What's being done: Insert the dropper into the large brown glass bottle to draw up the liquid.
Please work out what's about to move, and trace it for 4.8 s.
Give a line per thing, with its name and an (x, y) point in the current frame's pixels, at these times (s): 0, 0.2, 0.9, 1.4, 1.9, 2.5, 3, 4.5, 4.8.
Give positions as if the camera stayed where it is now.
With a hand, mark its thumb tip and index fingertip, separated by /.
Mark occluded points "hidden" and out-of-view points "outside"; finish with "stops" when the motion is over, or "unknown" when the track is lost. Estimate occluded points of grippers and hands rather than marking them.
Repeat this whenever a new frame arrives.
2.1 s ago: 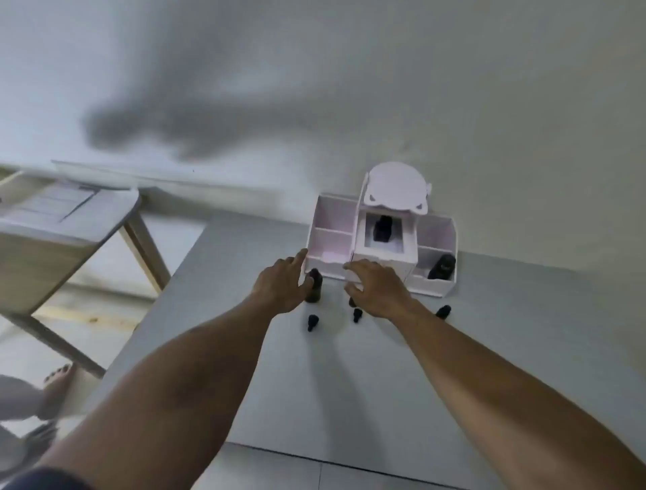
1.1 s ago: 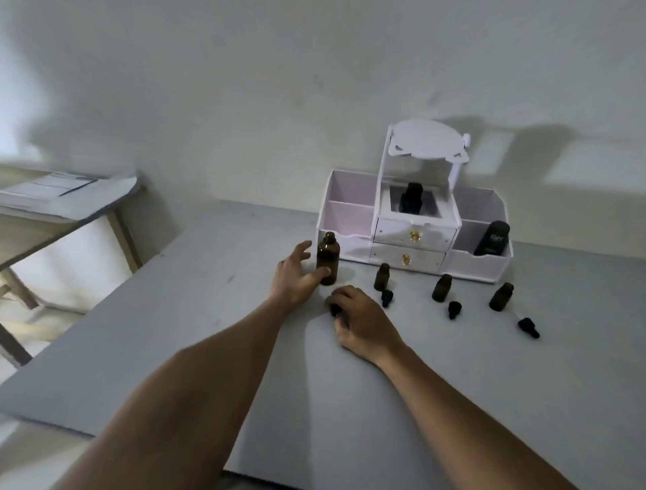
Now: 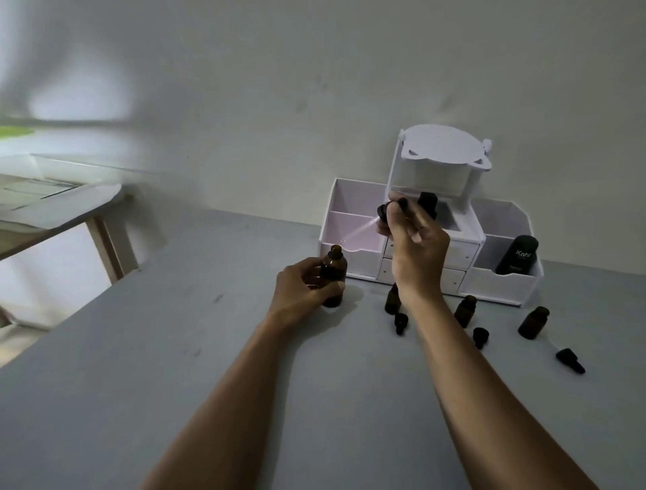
long glass dropper with black cap: (386, 212) (381, 214) (359, 208) (337, 247) (336, 249) (336, 250) (370, 184) (426, 240) (421, 243)
left hand: (340, 287)/(331, 261) (340, 286)/(331, 263) (340, 285)/(330, 260) (341, 283)/(333, 261) (341, 283)/(331, 260) (341, 283)/(332, 260) (336, 266)/(311, 231) (396, 301)/(394, 280) (395, 301)/(393, 280)
right hand: (393, 208)/(392, 197) (388, 210)/(387, 199) (363, 197)/(360, 188) (337, 235)/(334, 226) (337, 235)/(335, 230) (336, 235)/(334, 232) (372, 174)/(375, 162) (429, 229)/(427, 224) (423, 230)/(423, 225)

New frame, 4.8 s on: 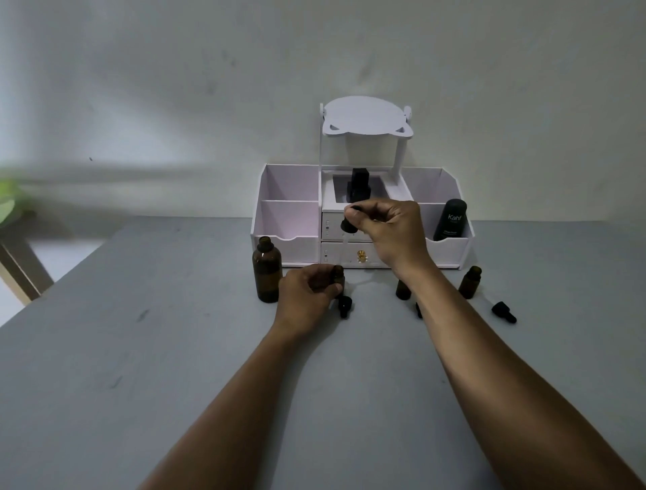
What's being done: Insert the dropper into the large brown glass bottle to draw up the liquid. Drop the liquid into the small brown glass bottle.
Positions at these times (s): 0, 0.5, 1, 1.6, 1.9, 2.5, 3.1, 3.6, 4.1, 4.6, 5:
long glass dropper with black cap: (349, 224) (348, 228) (348, 189) (303, 188) (290, 200) (265, 247) (265, 246) (271, 184) (380, 190) (360, 217) (356, 225)
left hand: (337, 287)/(333, 265) (338, 286)/(334, 263) (297, 253)/(292, 239) (275, 286)/(266, 258) (271, 292)/(264, 261) (271, 290)/(263, 263) (271, 288)/(264, 261) (262, 251)/(233, 232) (342, 283)/(318, 251) (344, 292)/(327, 265) (341, 292)/(333, 269)
right hand: (350, 210)/(350, 205) (346, 215)/(346, 208) (352, 177)/(353, 169) (309, 178)/(310, 175) (295, 187)/(292, 184) (259, 233)/(260, 228) (262, 230)/(261, 231) (271, 170)/(274, 165) (379, 175)/(375, 174) (359, 206)/(359, 203) (355, 213)/(355, 210)

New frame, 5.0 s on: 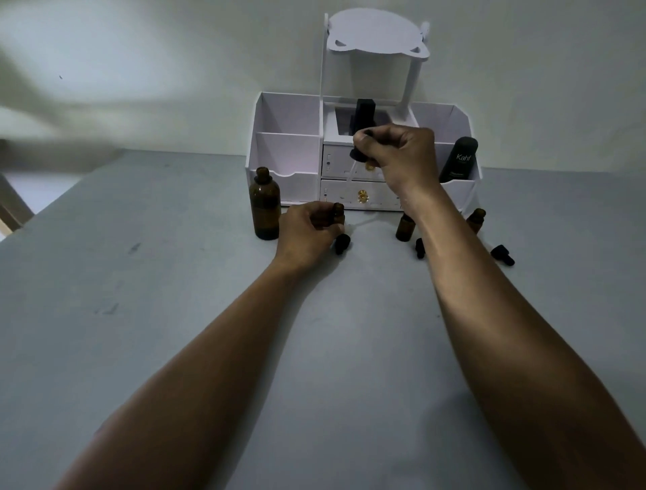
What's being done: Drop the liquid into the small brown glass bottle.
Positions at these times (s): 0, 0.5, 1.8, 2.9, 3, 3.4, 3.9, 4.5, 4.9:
long glass dropper with black cap: (359, 154) (355, 157) (297, 118) (264, 177) (263, 177) (254, 143) (349, 94) (360, 142) (355, 149)
left hand: (339, 226)/(332, 203) (339, 225)/(332, 202) (269, 226)/(264, 198) (264, 225)/(259, 197) (264, 227)/(259, 198) (260, 196)/(236, 171) (322, 202)/(311, 181) (338, 225)/(331, 202) (333, 225)/(331, 205)
right hand: (358, 139)/(358, 137) (354, 140)/(353, 138) (299, 100)/(297, 101) (260, 160)/(261, 157) (259, 160)/(259, 158) (248, 126)/(250, 125) (351, 72)/(347, 75) (357, 126)/(357, 123) (353, 133)/(354, 131)

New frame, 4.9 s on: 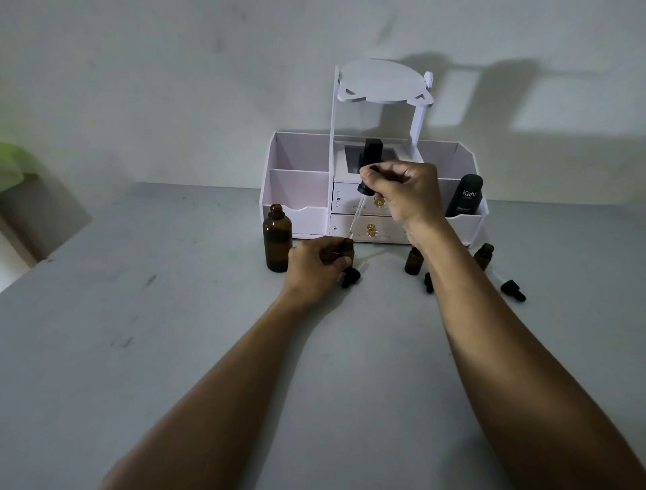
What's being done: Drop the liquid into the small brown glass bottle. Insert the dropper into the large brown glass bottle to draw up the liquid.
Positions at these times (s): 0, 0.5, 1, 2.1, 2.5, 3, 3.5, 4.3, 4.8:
long glass dropper with black cap: (366, 188) (363, 188) (364, 146) (280, 179) (278, 208) stops
short glass dropper with black cap: (351, 276) (351, 276) (351, 276) (351, 276) (351, 276) (351, 276) (362, 280) (360, 217) (349, 241)
left hand: (344, 259)/(342, 239) (343, 258)/(340, 238) (302, 226)/(298, 203) (275, 256)/(271, 225) (280, 251)/(267, 221) (324, 232)/(323, 229) (333, 261)/(330, 233) (340, 266)/(341, 244) (343, 263)/(343, 241)
right hand: (364, 173)/(365, 171) (361, 174)/(363, 170) (366, 131)/(364, 130) (281, 169)/(280, 155) (279, 196)/(280, 175) (377, 275)/(360, 265) (357, 281)/(347, 274) (363, 215)/(364, 206) (355, 233)/(352, 216)

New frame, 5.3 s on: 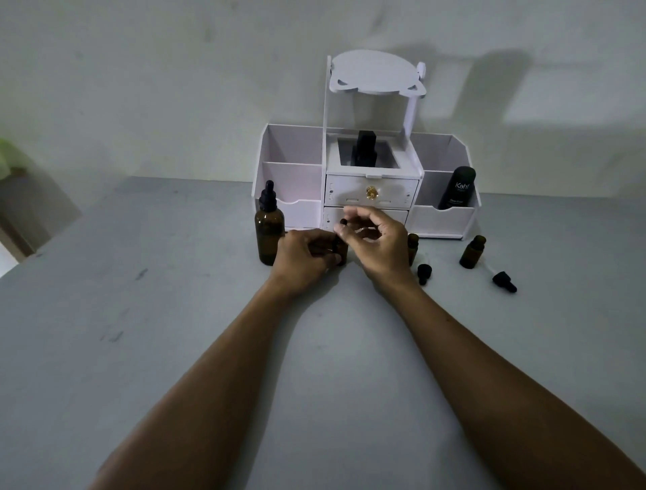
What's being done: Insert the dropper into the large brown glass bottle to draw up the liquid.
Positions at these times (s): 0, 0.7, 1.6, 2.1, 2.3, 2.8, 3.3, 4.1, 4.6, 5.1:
long glass dropper with black cap: (268, 198) (268, 198) (268, 198) (268, 198) (268, 198) (268, 198) (270, 200) (410, 120) (458, 165) (445, 180)
left hand: (337, 257)/(338, 236) (337, 257)/(338, 237) (338, 257)/(338, 234) (282, 216)/(277, 214) (266, 225)/(243, 202) (276, 246)/(268, 219) (277, 248)/(266, 220) (299, 201)/(283, 185) (416, 253)/(395, 220) (420, 254)/(414, 234)
right hand: (342, 224)/(345, 210) (349, 226)/(347, 210) (349, 228)/(349, 218) (338, 192)/(336, 177) (295, 181)/(296, 164) (262, 187)/(266, 185) (266, 187)/(265, 187) (410, 97)/(407, 99) (452, 147)/(456, 146) (438, 166)/(442, 161)

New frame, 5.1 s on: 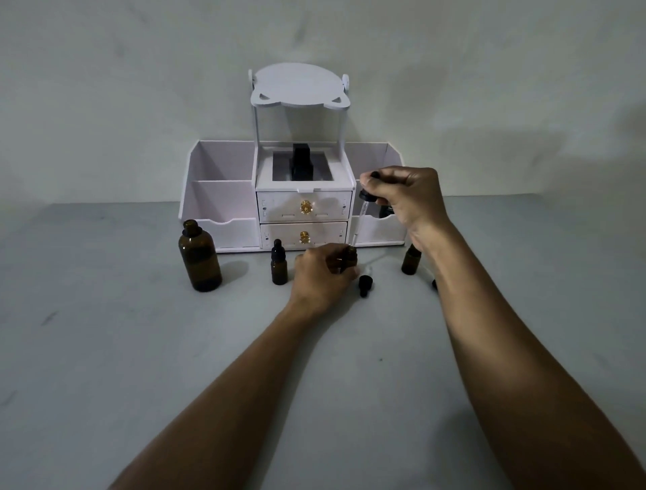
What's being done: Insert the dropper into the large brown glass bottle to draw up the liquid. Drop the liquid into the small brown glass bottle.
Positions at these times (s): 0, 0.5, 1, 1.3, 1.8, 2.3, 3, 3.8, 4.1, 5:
long glass dropper with black cap: (368, 194) (366, 196) (372, 166) (327, 146) (215, 166) (188, 184) (188, 229) (180, 151) (271, 97) (374, 189)
left hand: (357, 268)/(350, 247) (352, 268)/(349, 247) (349, 271)/(334, 238) (279, 261)/(266, 228) (202, 272)/(174, 233) (203, 274)/(195, 243) (200, 273)/(191, 243) (193, 258)/(157, 216) (212, 240)/(195, 212) (358, 269)/(339, 241)
right hand: (361, 180)/(364, 175) (359, 180)/(361, 181) (366, 149)/(368, 145) (325, 127)/(328, 115) (219, 159)/(222, 143) (188, 173)/(187, 153) (184, 213)/(188, 210) (175, 134)/(181, 119) (272, 78)/(271, 63) (370, 178)/(373, 174)

